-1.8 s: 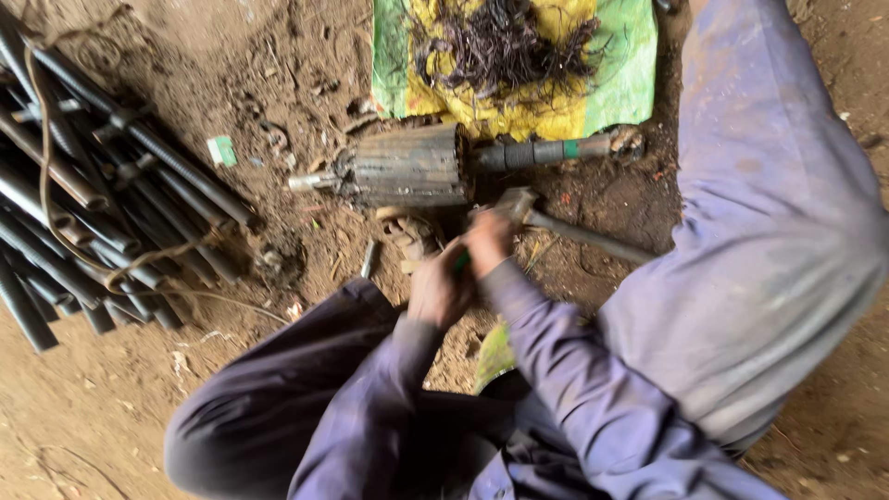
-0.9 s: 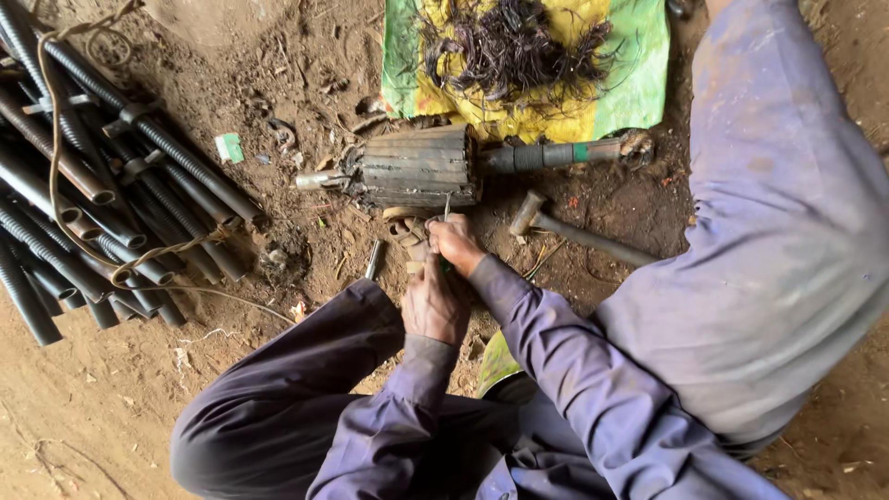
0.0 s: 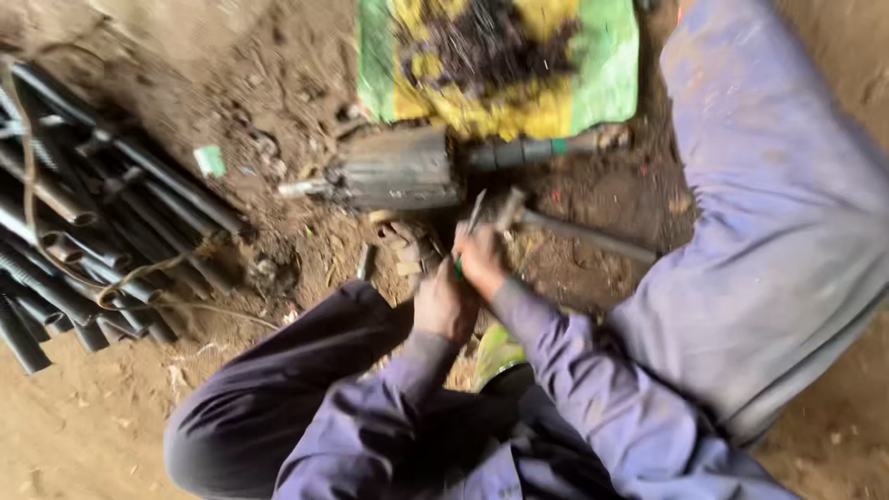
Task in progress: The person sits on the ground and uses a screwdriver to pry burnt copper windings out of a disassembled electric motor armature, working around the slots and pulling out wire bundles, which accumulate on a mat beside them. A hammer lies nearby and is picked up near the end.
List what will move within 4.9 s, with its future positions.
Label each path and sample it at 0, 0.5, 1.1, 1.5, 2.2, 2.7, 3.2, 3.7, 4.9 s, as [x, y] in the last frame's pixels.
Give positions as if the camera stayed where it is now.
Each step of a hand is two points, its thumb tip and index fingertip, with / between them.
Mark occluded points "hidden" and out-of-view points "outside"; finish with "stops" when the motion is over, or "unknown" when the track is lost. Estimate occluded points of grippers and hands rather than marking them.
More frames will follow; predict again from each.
green-handled screwdriver: [467, 239] [464, 233] [480, 234] [436, 287] [476, 228] [482, 234] [481, 229] [468, 213] [511, 225]
left hand: [472, 279]/[458, 259] [486, 271]/[460, 247] [495, 281]/[470, 247] [479, 285]/[461, 269] [494, 280]/[472, 257] [505, 280]/[479, 258] [512, 286]/[471, 247] [512, 225]/[484, 224] [475, 227]/[472, 218]
right hand: [451, 222]/[450, 221] [453, 218]/[453, 208] [471, 230]/[469, 224] [412, 290]/[397, 279] [470, 227]/[475, 227] [472, 227]/[478, 229] [475, 222]/[472, 226] [471, 209]/[455, 212] [499, 219]/[505, 219]

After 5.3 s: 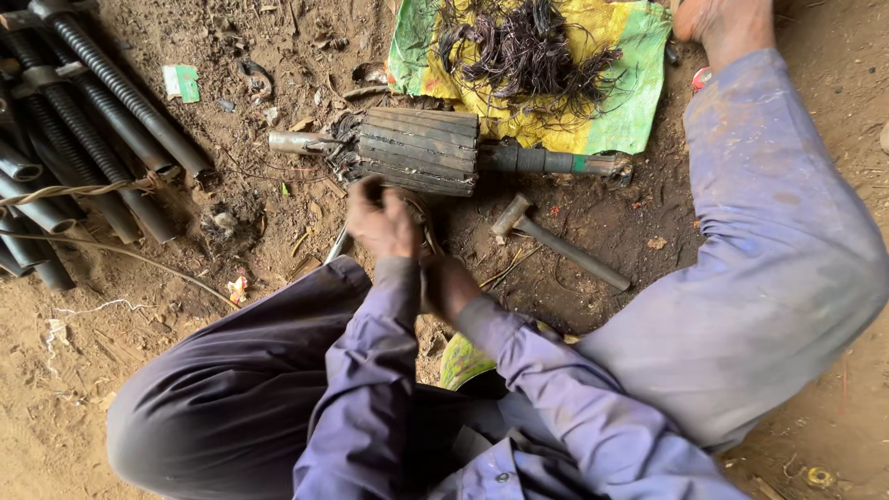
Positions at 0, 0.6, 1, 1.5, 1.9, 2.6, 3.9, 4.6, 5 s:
green-handled screwdriver: [432, 253] [548, 239] [545, 226] [536, 235] [531, 235] [521, 232] [514, 223] [496, 217] [513, 228]
left hand: [385, 193]/[380, 182] [471, 186]/[457, 191] [461, 189]/[456, 191] [474, 199]/[472, 189] [475, 191]/[471, 188] [453, 202]/[442, 185] [360, 158]/[351, 158] [462, 182]/[478, 180] [481, 204]/[476, 205]
right hand: [463, 242]/[465, 252] [540, 234]/[541, 233] [536, 225]/[541, 229] [533, 242]/[539, 233] [533, 246]/[536, 241] [523, 238]/[524, 233] [500, 214]/[503, 219] [476, 199]/[463, 191] [506, 222]/[507, 236]

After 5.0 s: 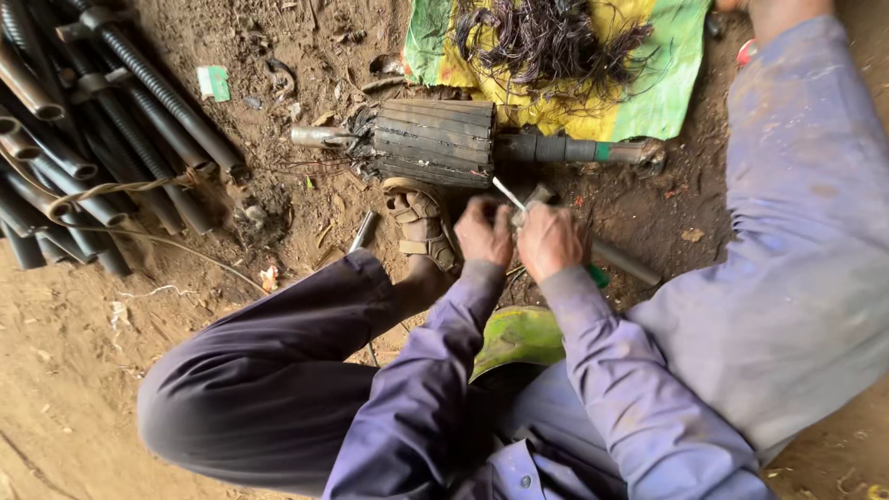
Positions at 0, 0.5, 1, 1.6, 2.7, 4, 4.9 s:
green-handled screwdriver: [536, 219] [542, 208] [553, 206] [540, 207] [538, 215] [534, 241] [535, 246]
left hand: [502, 195]/[497, 196] [472, 164]/[476, 158] [301, 158]/[298, 162] [364, 153]/[375, 141] [427, 156]/[428, 168] [393, 178]/[402, 187] [405, 190]/[390, 180]
right hand: [528, 213]/[530, 227] [528, 198]/[528, 208] [537, 197]/[529, 212] [527, 201]/[531, 208] [530, 212]/[535, 211] [530, 245]/[538, 240] [528, 247]/[536, 241]

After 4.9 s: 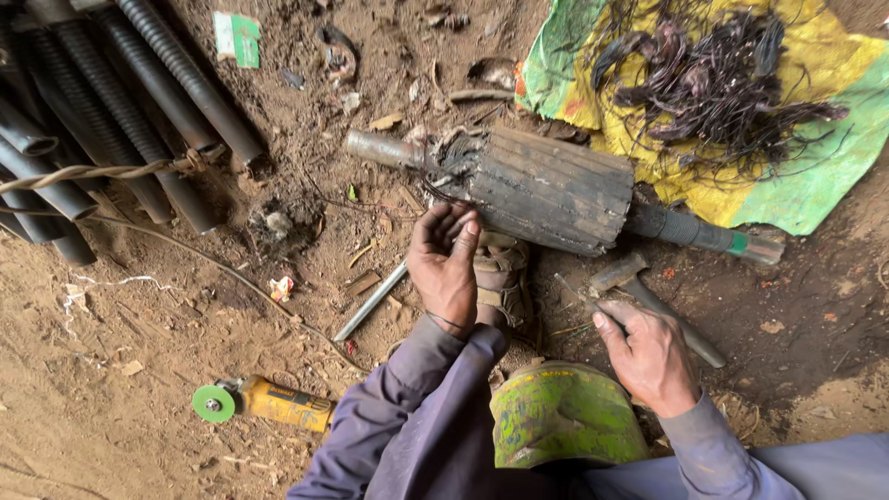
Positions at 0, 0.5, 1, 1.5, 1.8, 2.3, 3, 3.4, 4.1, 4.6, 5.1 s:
green-handled screwdriver: [603, 312] [603, 311] [602, 309] [602, 308] [605, 305] [593, 299] [571, 288] stops
left hand: [468, 224]/[449, 205] [487, 217]/[492, 209] [485, 222]/[480, 200] [509, 238]/[490, 206] [580, 263]/[577, 232] [479, 230]/[473, 210] [508, 211]/[521, 173] [544, 279]/[544, 263] [547, 214]/[543, 217] [475, 165]/[486, 173] [383, 191]/[384, 192]
right hand: [599, 316]/[603, 304] [600, 314]/[603, 302] [599, 313]/[604, 301] [597, 310]/[602, 298] [594, 307]/[605, 304] [592, 286]/[589, 272] [576, 215]/[563, 200] [573, 285]/[567, 254] [566, 160]/[547, 187] [485, 138]/[476, 138] [605, 267]/[605, 255]

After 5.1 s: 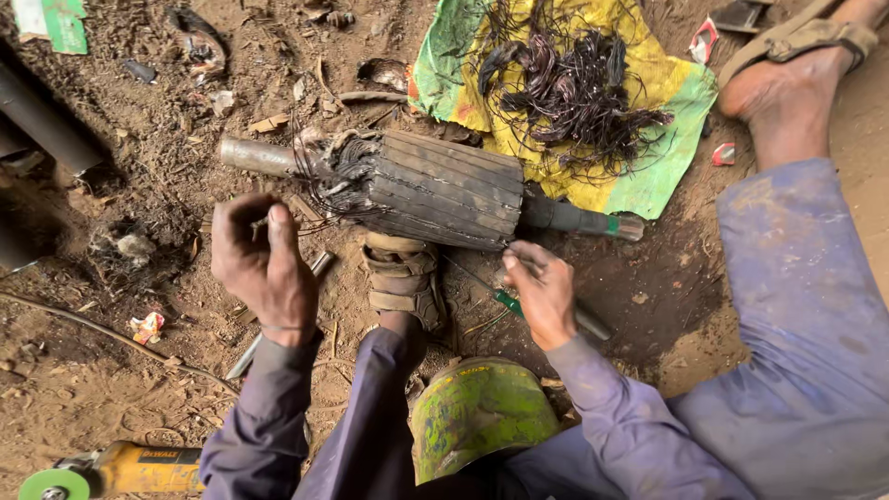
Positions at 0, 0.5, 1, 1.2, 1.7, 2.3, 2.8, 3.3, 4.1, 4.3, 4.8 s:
green-handled screwdriver: [489, 287] [489, 287] [489, 287] [489, 287] [489, 287] [479, 285] [480, 296] [514, 278] [539, 284] [547, 274] [538, 279]
left hand: [276, 201]/[276, 203] [315, 211]/[306, 219] [317, 217]/[302, 215] [318, 218]/[302, 216] [317, 214]/[304, 218] [298, 219]/[285, 218] [349, 313]/[362, 271] [495, 220]/[513, 220] [497, 222]/[513, 225] [502, 216]/[515, 228] [485, 220]/[491, 241]
right hand: [508, 262]/[507, 251] [505, 248]/[510, 249] [491, 268]/[495, 272] [497, 273]/[501, 264] [499, 271]/[507, 253] [488, 299]/[488, 287] [461, 293]/[469, 293] [494, 271]/[490, 259] [515, 278]/[529, 269] [534, 269]/[552, 273] [534, 257]/[542, 252]

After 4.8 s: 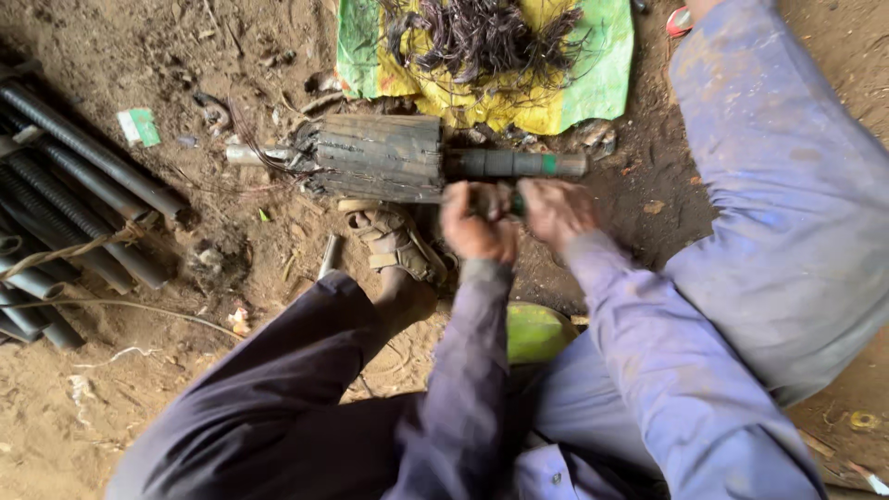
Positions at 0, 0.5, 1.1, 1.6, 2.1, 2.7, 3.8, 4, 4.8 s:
green-handled screwdriver: [500, 203] [507, 218] [506, 219] [430, 249] [543, 196] [536, 196] [518, 214] [515, 235] [493, 213]
motor armature with shaft: [393, 158] [396, 156] [396, 156] [396, 156] [399, 150] [412, 162] [397, 159] stops
left hand: [451, 170]/[461, 186] [484, 179]/[491, 177] [485, 175]/[486, 183] [370, 199]/[382, 196] [434, 194]/[444, 170] [417, 227]/[432, 225] [371, 228]/[377, 207] [413, 235]/[412, 234] [468, 180]/[475, 182]
right hand: [522, 194]/[531, 188] [528, 233]/[540, 229] [538, 231]/[545, 233] [460, 260]/[464, 252] [542, 223]/[563, 221] [548, 231]/[568, 220] [536, 245]/[546, 231] [528, 254]/[537, 238] [511, 231]/[506, 217]

